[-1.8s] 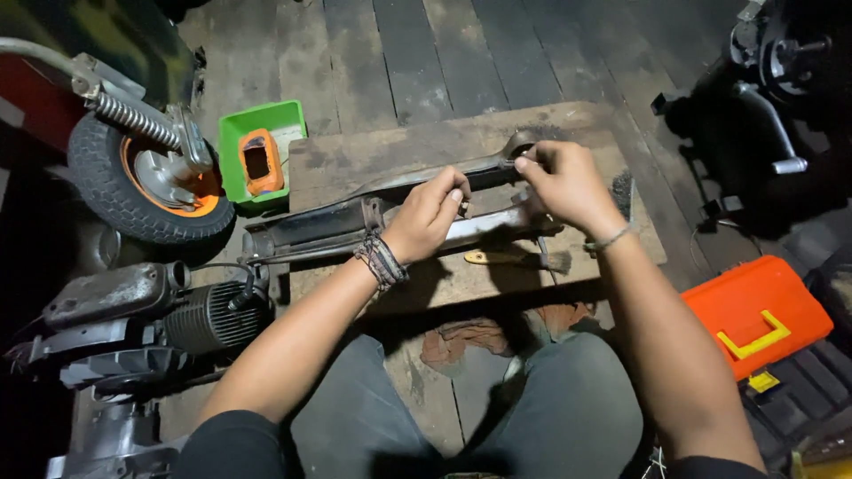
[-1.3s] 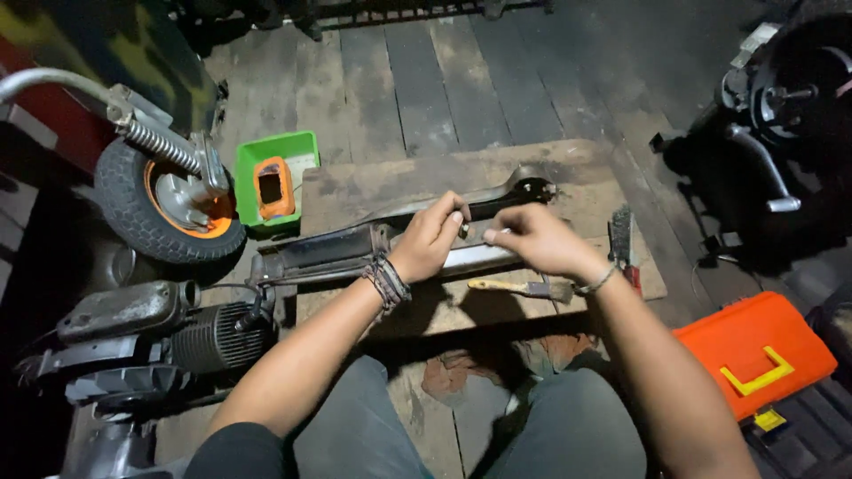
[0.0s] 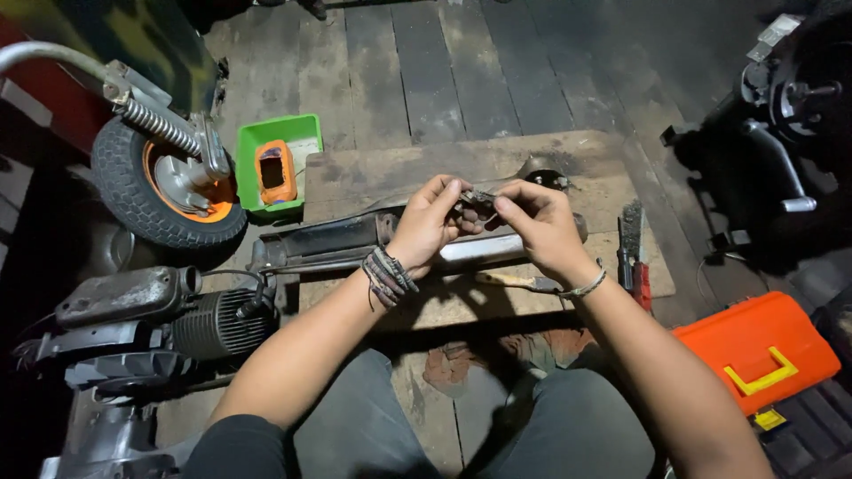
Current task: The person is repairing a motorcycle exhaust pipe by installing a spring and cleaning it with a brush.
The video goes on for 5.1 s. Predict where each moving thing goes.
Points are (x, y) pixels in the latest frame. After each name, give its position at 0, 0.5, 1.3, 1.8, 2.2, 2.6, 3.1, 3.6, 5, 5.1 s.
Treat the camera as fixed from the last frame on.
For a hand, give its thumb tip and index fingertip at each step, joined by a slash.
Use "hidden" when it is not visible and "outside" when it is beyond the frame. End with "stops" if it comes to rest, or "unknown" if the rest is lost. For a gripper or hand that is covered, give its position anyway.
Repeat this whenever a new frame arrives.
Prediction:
thin metal rod with rusty bracket end: (469, 206) (476, 202) (482, 211) (491, 218) (495, 221) (497, 219) (496, 218) (496, 221) (494, 216) (493, 214)
small dark scrap of sandpaper: (485, 198) (495, 194) (500, 208) hidden hidden hidden hidden hidden hidden hidden
left hand: (456, 183)/(470, 188) (483, 207)/(483, 189) (482, 217)/(482, 221) (484, 220)/(486, 225) (487, 221)/(493, 231) (489, 223)/(498, 230) (493, 225)/(497, 230) (494, 226)/(495, 226) (486, 216)/(494, 221) (488, 217)/(494, 221)
right hand: (492, 199)/(490, 206) (501, 192)/(499, 198) (503, 204)/(513, 219) (542, 191)/(539, 201) (520, 209)/(522, 215) (536, 189)/(540, 196) (522, 205)/(524, 211) (537, 204)/(535, 210) (549, 187)/(547, 194) (529, 204)/(526, 210)

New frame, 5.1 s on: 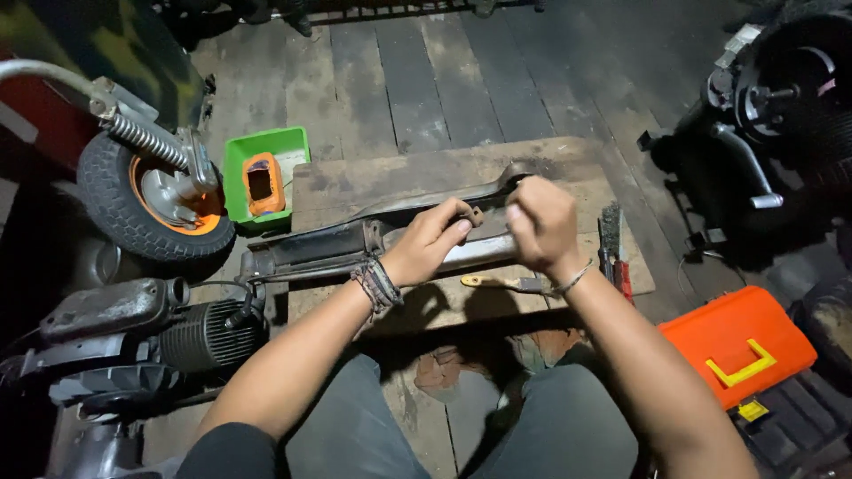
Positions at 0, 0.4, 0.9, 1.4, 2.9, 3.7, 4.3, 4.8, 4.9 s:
right hand: (510, 206)/(507, 213) (496, 204)/(494, 215) (519, 195)/(517, 201) (520, 192)/(522, 201) (508, 207)/(512, 214) (510, 204)/(511, 213) (516, 196)/(523, 207) (511, 224)/(516, 231) (520, 199)/(524, 207)

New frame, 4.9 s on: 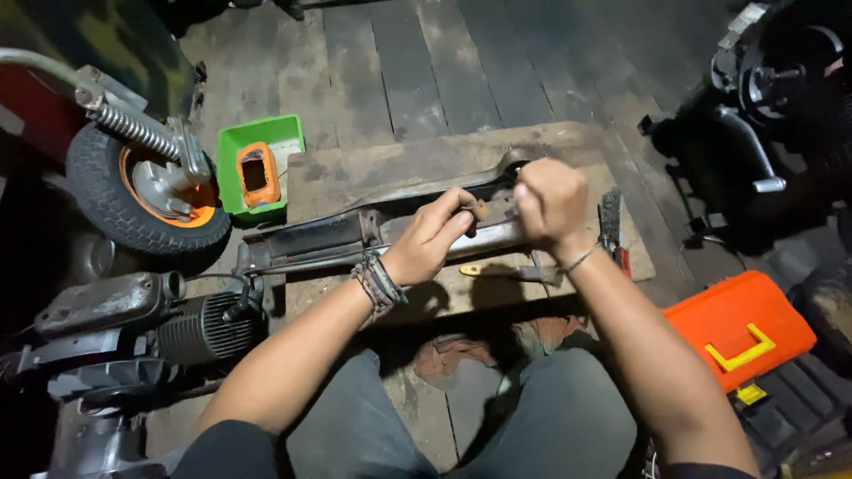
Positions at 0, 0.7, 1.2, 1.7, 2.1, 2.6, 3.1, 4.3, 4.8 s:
left hand: (469, 209)/(480, 218) (470, 213)/(475, 212) (473, 221)/(480, 217) (470, 216)/(476, 211) (472, 219)/(479, 213) (473, 221)/(483, 218) (471, 216)/(477, 217) (479, 226)/(484, 218) (475, 220)/(480, 216)
right hand: (521, 187)/(524, 195) (517, 201)/(518, 206) (523, 186)/(527, 196) (522, 186)/(532, 200) (532, 186)/(536, 201) (525, 180)/(536, 192) (499, 207)/(505, 215) (510, 193)/(516, 200) (502, 199)/(512, 210)

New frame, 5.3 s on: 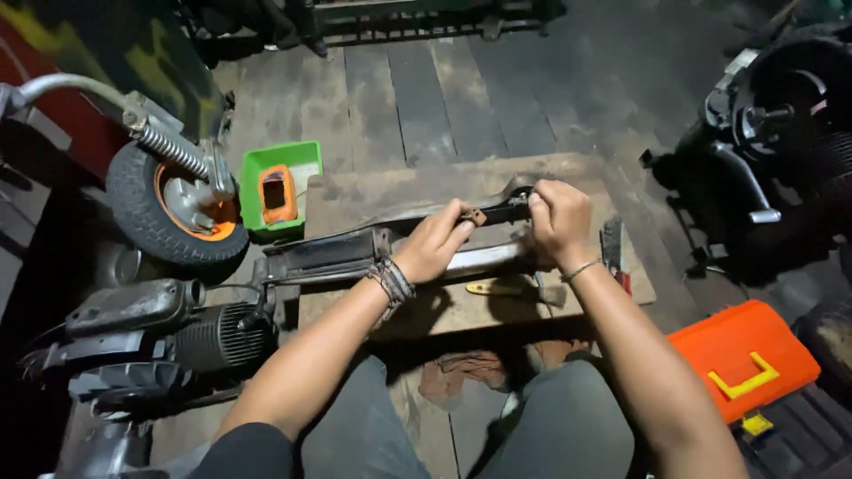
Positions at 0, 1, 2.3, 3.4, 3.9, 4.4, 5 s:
right hand: (533, 195)/(539, 208) (521, 206)/(526, 215) (505, 215)/(513, 222) (520, 203)/(527, 214) (509, 207)/(517, 217) (518, 211)/(520, 219) (525, 206)/(528, 216)

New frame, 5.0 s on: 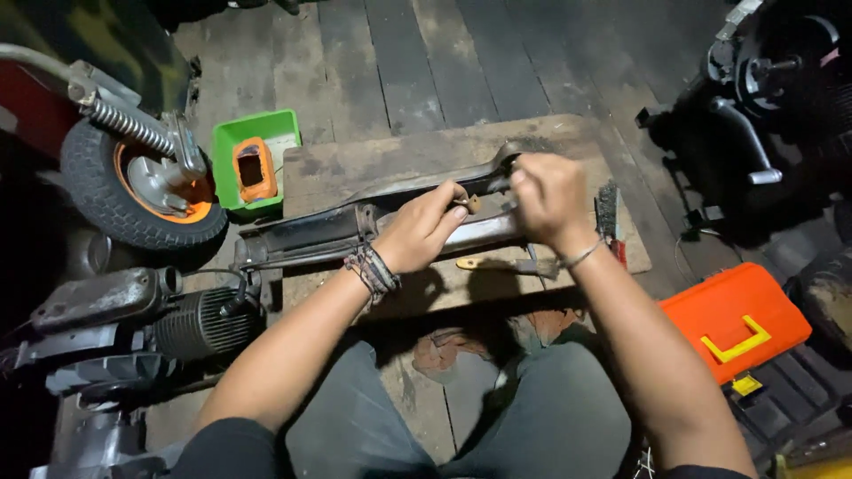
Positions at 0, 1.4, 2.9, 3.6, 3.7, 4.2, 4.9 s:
right hand: (515, 177)/(519, 188) (514, 173)/(522, 185) (511, 175)/(521, 184) (529, 171)/(532, 188) (501, 198)/(508, 210) (523, 178)/(526, 190) (501, 196)/(507, 204)

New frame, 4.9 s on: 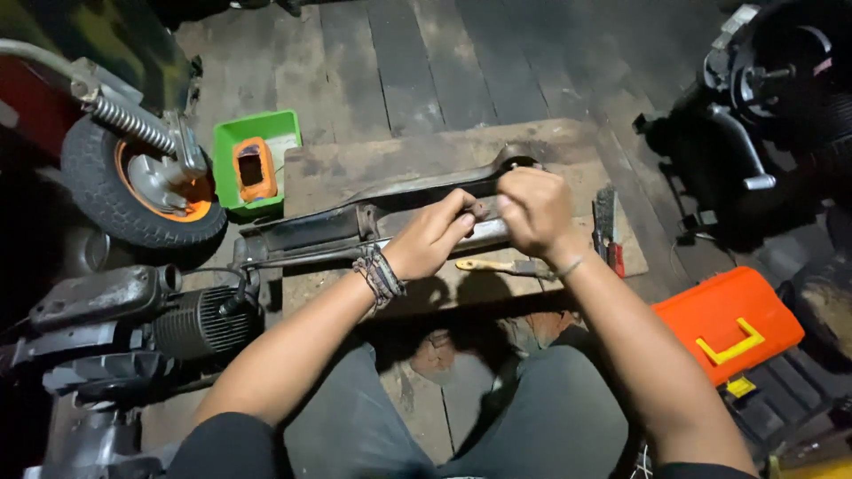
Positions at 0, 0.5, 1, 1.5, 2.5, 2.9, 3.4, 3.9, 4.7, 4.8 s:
right hand: (499, 198)/(506, 207) (515, 180)/(520, 191) (503, 185)/(514, 193) (501, 195)/(507, 204) (496, 196)/(504, 203) (502, 184)/(512, 198) (510, 193)/(511, 203) (521, 173)/(526, 184) (501, 198)/(509, 207) (513, 178)/(520, 191)

